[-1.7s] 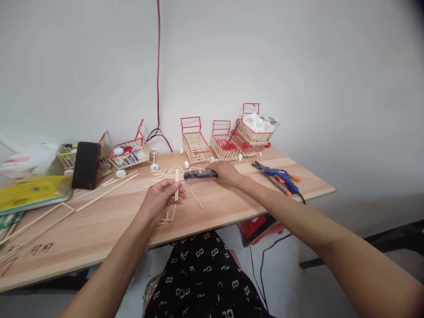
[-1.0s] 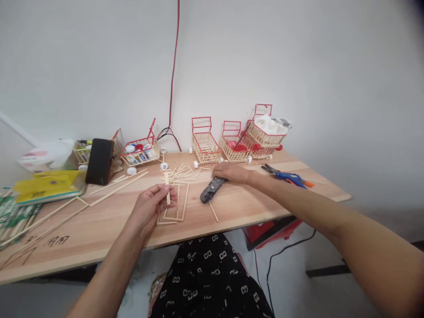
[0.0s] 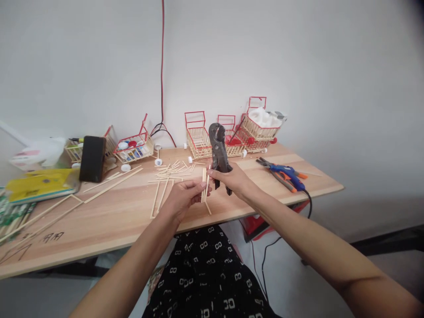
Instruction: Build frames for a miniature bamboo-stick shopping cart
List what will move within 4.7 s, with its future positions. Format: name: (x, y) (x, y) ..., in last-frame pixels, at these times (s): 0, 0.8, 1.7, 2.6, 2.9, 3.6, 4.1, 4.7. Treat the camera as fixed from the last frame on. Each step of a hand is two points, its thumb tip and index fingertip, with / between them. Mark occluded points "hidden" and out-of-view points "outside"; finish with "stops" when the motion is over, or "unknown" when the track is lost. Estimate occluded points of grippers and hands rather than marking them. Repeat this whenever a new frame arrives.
black cutting pliers: (220, 156) (218, 162) (234, 158) (225, 164) (224, 169) (236, 192) stops
bunch of short bamboo sticks: (205, 185) (212, 181) (219, 183) (213, 191) (212, 195) (211, 199) stops
left hand: (210, 185)/(208, 186) (215, 181)/(215, 182) (217, 190)/(219, 185) (220, 189)/(219, 194) (220, 196)/(219, 201) (218, 201)/(217, 209) stops
right hand: (207, 172)/(211, 172) (213, 174)/(214, 174) (220, 170)/(225, 176) (212, 178)/(217, 185) (213, 182)/(219, 190) (239, 193)/(237, 210) (239, 194)/(240, 211) (239, 198)/(245, 211)

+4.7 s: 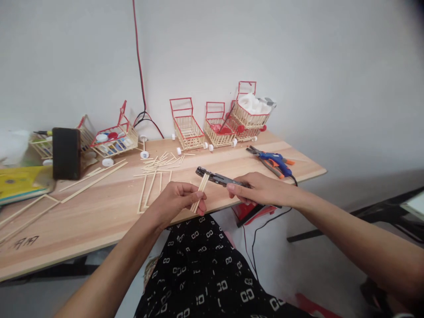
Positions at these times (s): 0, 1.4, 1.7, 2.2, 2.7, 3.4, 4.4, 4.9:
black cutting pliers: (224, 181) (226, 184) (226, 183) (225, 184) (224, 184) (220, 177) (208, 171) (210, 172)
bunch of short bamboo sticks: (200, 192) (201, 193) (201, 193) (201, 195) (201, 194) (198, 183) (186, 178) (186, 177)
left hand: (207, 194)/(207, 202) (208, 196)/(206, 204) (208, 195)/(207, 203) (210, 197)/(207, 205) (208, 196)/(206, 203) (206, 185)/(202, 190) (194, 180)/(190, 184) (191, 179)/(191, 184)
right hand: (226, 187)/(233, 200) (230, 188)/(237, 202) (229, 189)/(236, 203) (229, 191)/(243, 204) (224, 189)/(242, 204) (218, 180)/(238, 192) (207, 174)/(223, 187) (212, 174)/(220, 189)

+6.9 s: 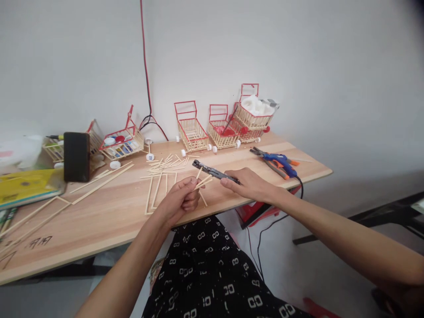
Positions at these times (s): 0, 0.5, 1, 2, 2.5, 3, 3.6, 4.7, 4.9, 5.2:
black cutting pliers: (217, 173) (217, 175) (217, 176) (214, 168) (224, 160) (213, 173) (215, 178) stops
bunch of short bamboo sticks: (201, 183) (202, 184) (202, 183) (198, 181) (194, 187) (191, 191) stops
short bamboo stick: hidden hidden hidden hidden (203, 162) (196, 174) stops
left hand: (199, 180)/(197, 190) (201, 181)/(197, 190) (203, 182)/(200, 189) (200, 177)/(198, 182) (196, 186)/(195, 188) (198, 172)/(199, 173) (200, 176)/(203, 178) stops
right hand: (219, 181)/(231, 187) (219, 182)/(231, 189) (218, 182)/(231, 192) (214, 172)/(228, 184) (223, 163)/(234, 177) (213, 180)/(226, 183) (218, 183)/(220, 196) (214, 185)/(232, 195) (215, 183)/(231, 196) (216, 182)/(222, 197)

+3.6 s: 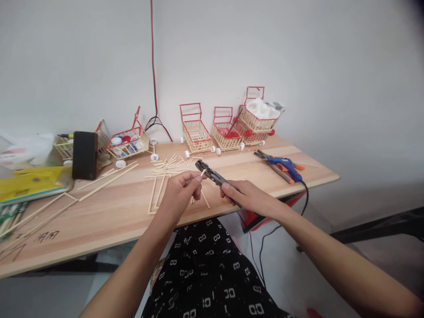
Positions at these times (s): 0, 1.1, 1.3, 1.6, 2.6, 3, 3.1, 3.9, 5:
black cutting pliers: (218, 179) (217, 179) (217, 178) (216, 178) (222, 158) (223, 160) (223, 160) (224, 160) (227, 158)
short bamboo stick: (201, 177) (202, 177) (202, 177) (201, 177) (177, 168) (170, 156) (173, 153) (195, 131) (195, 131)
left hand: (204, 177)/(207, 179) (205, 178)/(208, 179) (204, 177)/(207, 178) (204, 177)/(207, 180) (184, 165)/(182, 170) (176, 152)/(174, 154) (178, 148)/(176, 150) (193, 131)/(191, 132) (195, 128)/(196, 132)
right hand: (221, 185)/(223, 198) (218, 187)/(235, 197) (219, 185)/(234, 198) (220, 184)/(225, 199) (220, 149)/(220, 170) (227, 149)/(216, 168) (227, 149)/(217, 168) (228, 150)/(216, 169) (231, 149)/(218, 167)

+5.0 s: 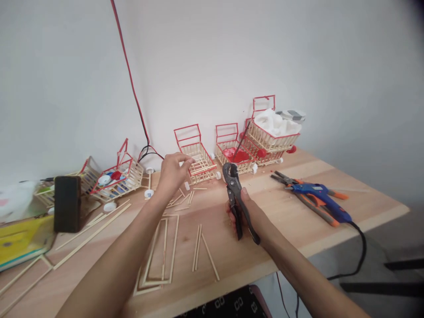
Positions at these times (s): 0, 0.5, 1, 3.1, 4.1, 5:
black cutting pliers: (237, 199) (240, 198) (243, 198) (234, 209) (222, 235) (222, 235)
bunch of short bamboo sticks: (197, 247) (197, 247) (197, 247) (197, 247) (194, 238) (182, 245)
short bamboo stick: (193, 163) (189, 159) (208, 167) hidden hidden hidden
thin bamboo stick: (210, 256) (210, 256) (210, 256) (210, 256) (211, 254) (231, 223)
left hand: (192, 160)/(195, 164) (189, 157)/(192, 159) (202, 168)/(208, 169) unknown

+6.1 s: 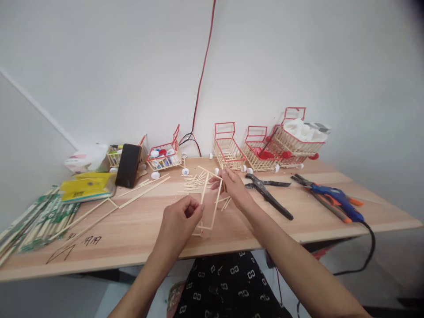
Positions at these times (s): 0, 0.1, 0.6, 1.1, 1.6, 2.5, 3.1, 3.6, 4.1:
thin bamboo stick: (209, 172) (213, 171) (224, 183) (231, 187) (238, 191) hidden hidden hidden hidden
rectangular bamboo frame: (210, 203) (210, 203) (220, 205) (229, 215) (202, 201) (185, 217) (186, 215) (189, 218) (190, 219)
left hand: (201, 207)/(197, 216) (206, 208)/(202, 217) (221, 208)/(214, 219) (207, 183)/(207, 183) (185, 193)/(183, 193) (164, 215)/(162, 213) (167, 213)/(165, 211) (172, 211)/(171, 216) (173, 214)/(170, 226)
right hand: (220, 169)/(219, 176) (221, 169)/(220, 175) (222, 169)/(221, 177) (196, 182)/(201, 192) (231, 182)/(229, 188) (235, 200)/(232, 200) (237, 203)/(234, 203) (153, 191)/(148, 195) unknown

